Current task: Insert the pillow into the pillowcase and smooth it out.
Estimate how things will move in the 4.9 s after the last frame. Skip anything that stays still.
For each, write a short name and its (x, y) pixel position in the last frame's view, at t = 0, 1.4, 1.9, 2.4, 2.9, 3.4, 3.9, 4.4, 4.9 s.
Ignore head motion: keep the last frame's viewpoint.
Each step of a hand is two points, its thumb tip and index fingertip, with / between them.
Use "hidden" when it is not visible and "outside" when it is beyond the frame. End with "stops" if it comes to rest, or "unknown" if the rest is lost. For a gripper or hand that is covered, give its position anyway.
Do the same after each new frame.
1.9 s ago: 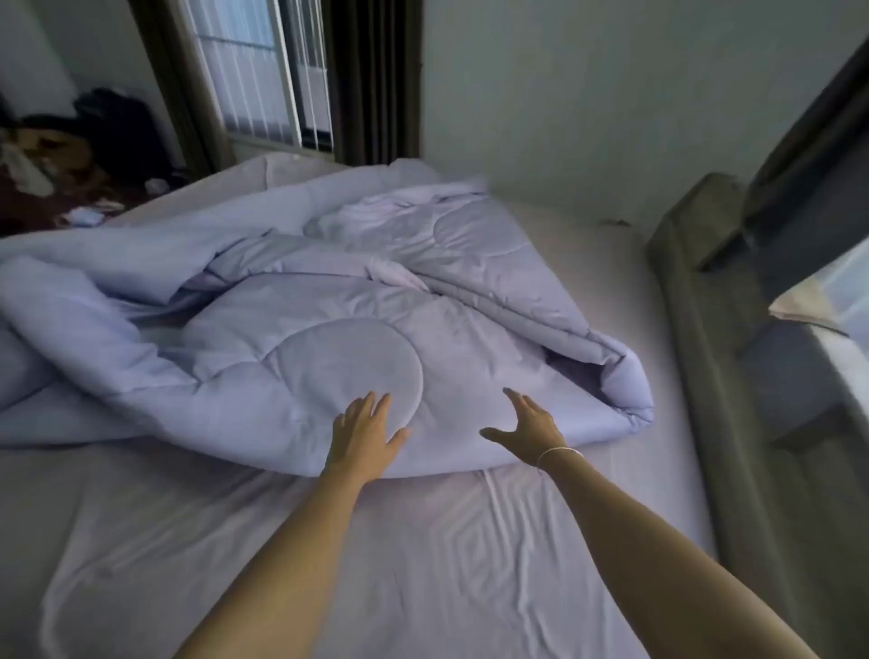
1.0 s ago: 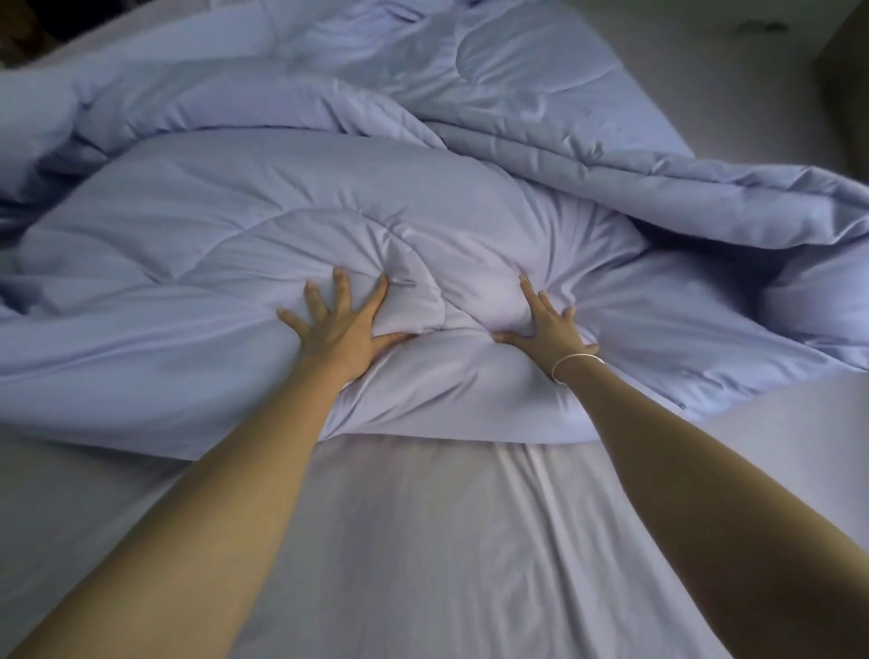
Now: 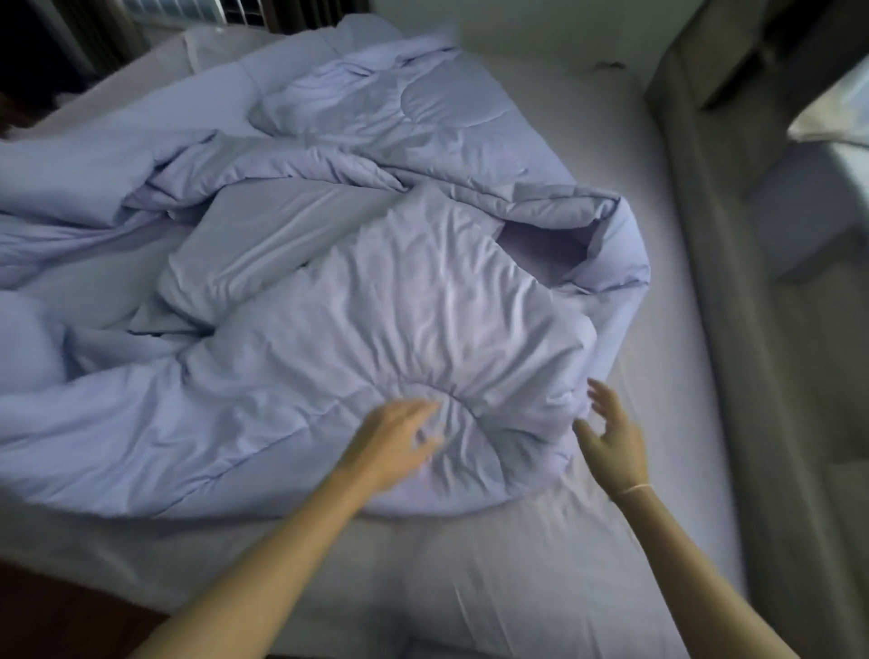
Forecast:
lavender quilt: (326, 285) (382, 400) (472, 433) (471, 431) (491, 429) (470, 426) (447, 420) (426, 422) (329, 384)
left hand: (442, 431)/(435, 404) (518, 586)/(509, 516) outside/(590, 619) outside outside/(581, 568) (563, 657)/(557, 559) outside/(541, 601) outside/(536, 655) (374, 612)/(381, 564)
right hand: (575, 423)/(585, 386) outside/(717, 643) outside (666, 583)/(659, 525) (771, 602)/(760, 544) outside/(718, 600) outside/(713, 600) outside/(639, 635) (500, 645)/(515, 577)

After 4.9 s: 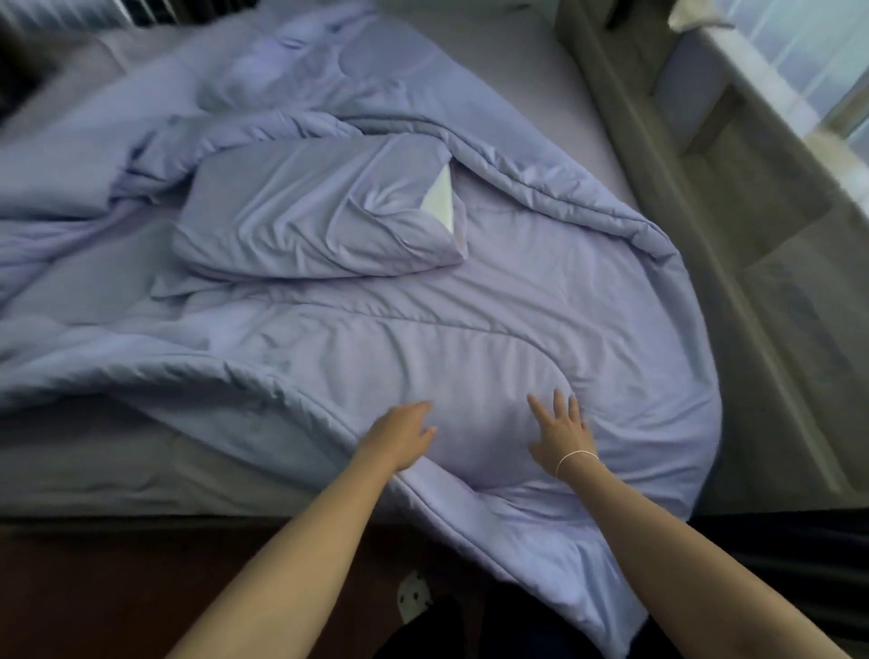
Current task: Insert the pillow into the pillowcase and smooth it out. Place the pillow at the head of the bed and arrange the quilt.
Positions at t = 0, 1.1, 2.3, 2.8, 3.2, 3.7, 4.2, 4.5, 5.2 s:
lavender quilt: (346, 299) (264, 321) (181, 255) (181, 255) (184, 236) (142, 247) (41, 260) (119, 267) (51, 275)
left hand: (433, 425)/(429, 400) (204, 399)/(190, 361) outside outside outside outside outside outside outside
right hand: (531, 437)/(532, 392) (265, 405)/(262, 370) (38, 357)/(78, 327) outside outside outside outside outside outside

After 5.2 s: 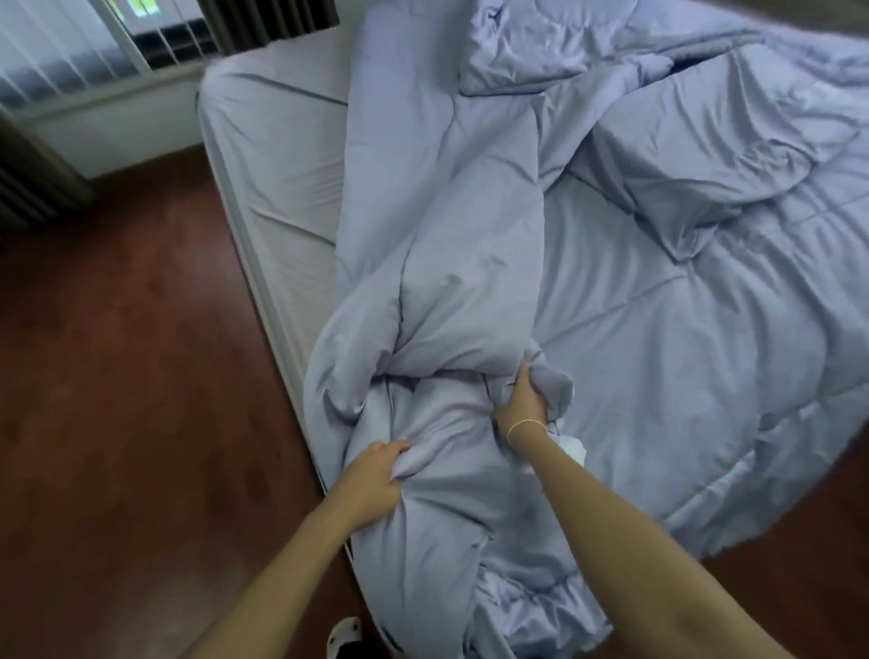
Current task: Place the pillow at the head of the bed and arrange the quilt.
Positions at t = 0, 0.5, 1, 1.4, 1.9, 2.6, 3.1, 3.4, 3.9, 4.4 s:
lavender quilt: (570, 272) (574, 301) (482, 321) (449, 344) (489, 344) (504, 343) (475, 261) (459, 226) (404, 175) (406, 125)
left hand: (405, 473)/(411, 440) (426, 394)/(420, 384) (170, 446)/(185, 429) (68, 516)/(76, 483) (279, 490)/(308, 456) (280, 563)/(324, 522) (336, 318)/(346, 281) (345, 272)/(352, 239) (192, 261)/(205, 241) (254, 152)/(269, 141)
right hand: (499, 404)/(516, 366) (421, 480)/(393, 454) (341, 480)/(350, 448) (359, 571)/(392, 503) (370, 626)/(386, 577) (415, 621)/(410, 607) (391, 405)/(424, 369) (359, 331)/(401, 324) (342, 223)/(376, 222) (332, 139)/(364, 139)

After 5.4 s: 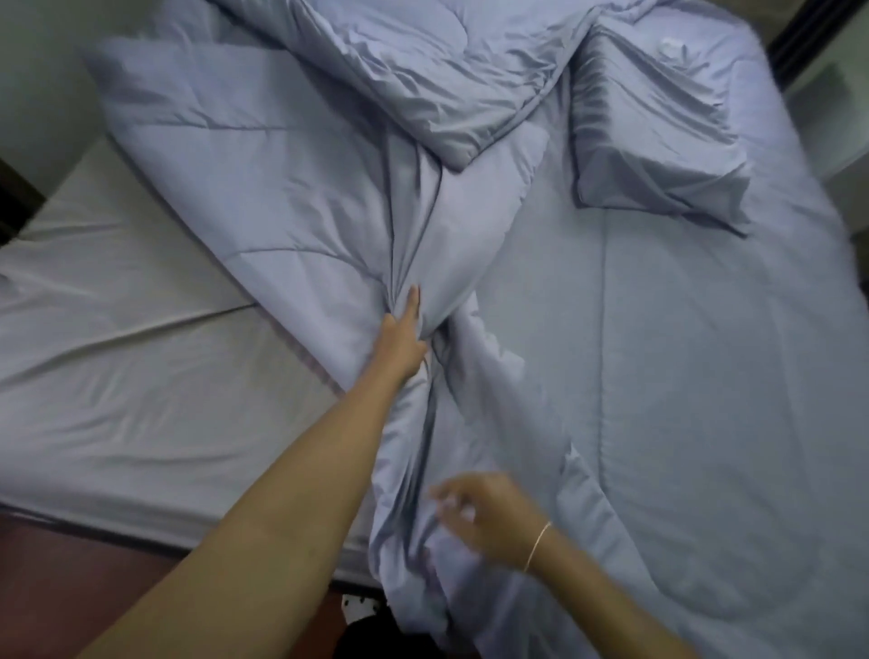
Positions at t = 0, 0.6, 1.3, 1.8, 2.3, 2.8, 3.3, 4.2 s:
lavender quilt: (530, 272) (478, 240) (407, 249) (404, 216) (38, 158) outside outside (186, 312)
left hand: (424, 340)/(414, 287) (247, 467)/(266, 436) (345, 280)/(331, 231) (246, 256)/(247, 259) outside outside outside outside
right hand: (443, 505)/(430, 497) (405, 240)/(438, 223) (390, 298)/(445, 251) (374, 266)/(382, 257) outside outside outside (30, 485)/(122, 424)

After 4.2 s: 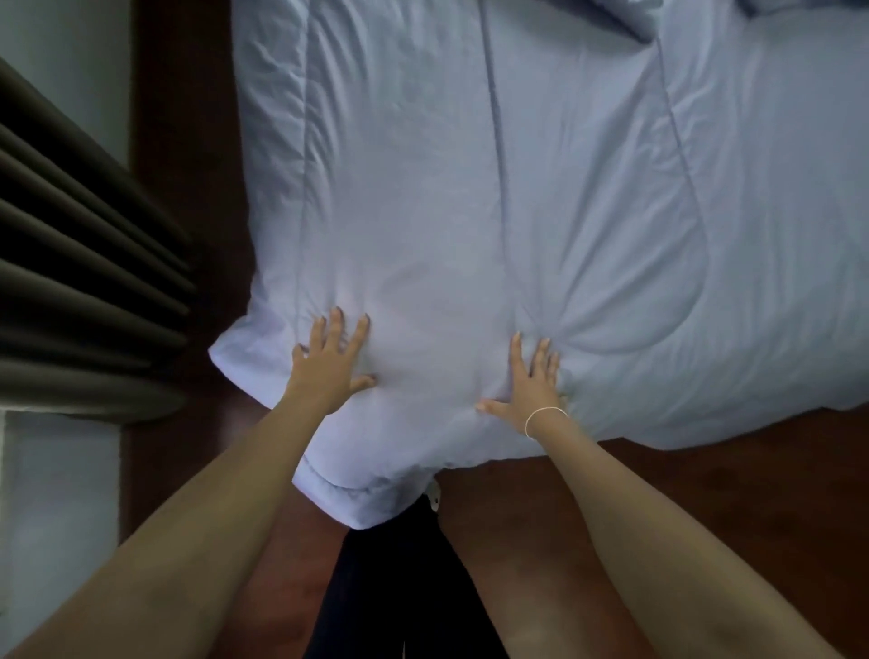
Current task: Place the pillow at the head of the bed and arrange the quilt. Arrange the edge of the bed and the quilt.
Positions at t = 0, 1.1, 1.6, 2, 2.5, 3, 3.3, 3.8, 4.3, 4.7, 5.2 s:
lavender quilt: (543, 217) (568, 95) (568, 95) (568, 95) (568, 95) (568, 95) (581, 36) outside outside outside outside
left hand: (377, 377)/(362, 316) (107, 113)/(95, 48) outside outside outside outside outside outside outside outside outside
right hand: (477, 407)/(520, 336) (298, 202)/(328, 164) (275, 83)/(309, 81) outside outside outside outside outside outside outside outside

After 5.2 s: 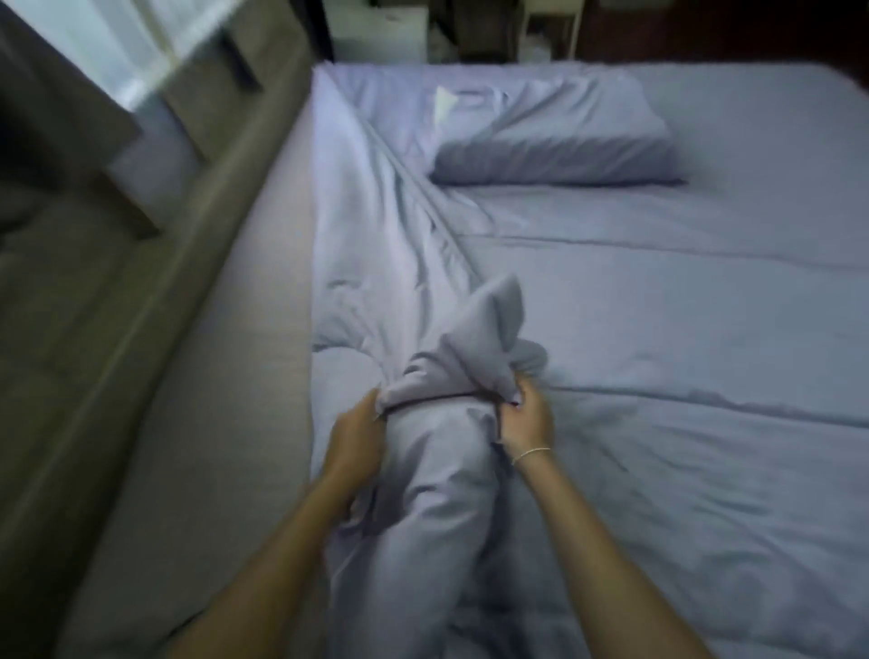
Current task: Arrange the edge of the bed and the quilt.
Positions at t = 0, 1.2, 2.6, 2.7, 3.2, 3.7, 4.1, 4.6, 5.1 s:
lavender quilt: (584, 326) (215, 480) (216, 532) (212, 529) (197, 472) (159, 504) (187, 527) (231, 515) (278, 535)
left hand: (383, 403)/(391, 396) outside (44, 630)/(48, 610) (56, 616)/(50, 587) (43, 657)/(49, 629) outside outside outside outside
right hand: (504, 397)/(500, 380) outside/(200, 574) outside/(169, 610) (167, 594)/(175, 537) (119, 469)/(124, 425) (62, 546)/(60, 523) (77, 579)/(94, 537) outside outside/(222, 640)

